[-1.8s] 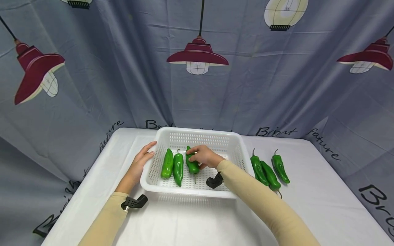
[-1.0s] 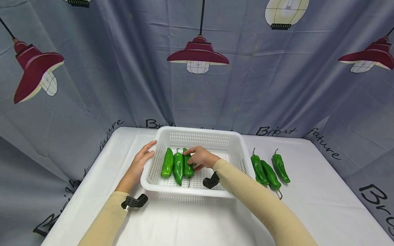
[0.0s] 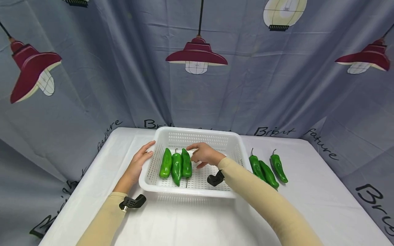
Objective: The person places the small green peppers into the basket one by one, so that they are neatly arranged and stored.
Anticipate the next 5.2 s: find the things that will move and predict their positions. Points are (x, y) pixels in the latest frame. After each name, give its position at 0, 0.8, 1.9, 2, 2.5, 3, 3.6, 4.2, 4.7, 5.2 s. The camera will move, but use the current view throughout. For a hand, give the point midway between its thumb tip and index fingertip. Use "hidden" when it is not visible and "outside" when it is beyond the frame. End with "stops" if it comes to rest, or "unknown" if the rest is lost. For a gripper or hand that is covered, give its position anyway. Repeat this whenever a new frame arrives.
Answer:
right hand: (193, 156) (238, 134) (292, 149) (293, 151) (291, 158) (286, 162) (284, 163) (278, 162) (272, 162) (274, 162)

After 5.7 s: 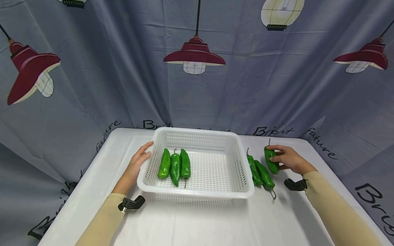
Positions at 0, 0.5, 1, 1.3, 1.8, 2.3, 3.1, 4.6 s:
green pepper: (272, 159) (265, 152) (257, 148) (248, 148) (230, 150) (217, 153) (200, 160) (194, 166)
right hand: (272, 154) (265, 146) (257, 141) (248, 142) (229, 144) (216, 148) (200, 156) (199, 162)

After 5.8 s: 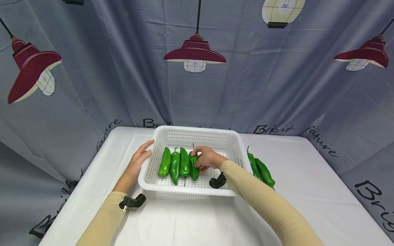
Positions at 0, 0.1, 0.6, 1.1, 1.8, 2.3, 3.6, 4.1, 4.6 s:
right hand: (198, 164) (198, 164) (204, 161) (229, 143) (271, 143) (284, 154) (269, 168) (266, 169) (266, 170)

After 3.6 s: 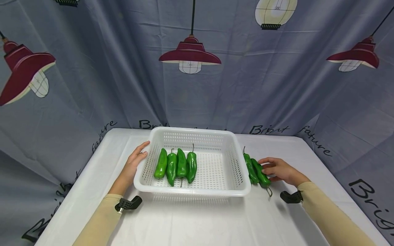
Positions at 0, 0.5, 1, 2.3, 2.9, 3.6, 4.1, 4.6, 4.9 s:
green pepper: (261, 173) (261, 173) (261, 172) (261, 166) (257, 149) (235, 146) (217, 152) (211, 156) (202, 164)
right hand: (264, 168) (262, 169) (262, 170) (262, 162) (258, 145) (234, 143) (216, 149) (211, 154) (211, 158)

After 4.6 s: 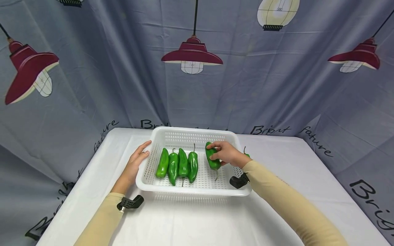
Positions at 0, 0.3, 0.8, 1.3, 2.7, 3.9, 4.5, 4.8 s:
green pepper: (212, 156) (203, 164) stops
right hand: (212, 154) (212, 158) (207, 160) (204, 161) (220, 144) (265, 147) (260, 158) (258, 160)

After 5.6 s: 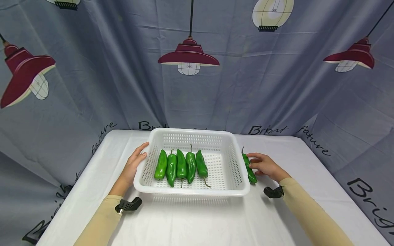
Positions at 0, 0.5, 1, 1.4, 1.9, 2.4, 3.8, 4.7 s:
green pepper: (249, 169) (250, 170) (250, 171) (249, 170) (249, 170) (249, 168) (245, 149) (218, 156)
right hand: (252, 162) (250, 163) (248, 163) (246, 163) (246, 163) (248, 162) (244, 141) (217, 151)

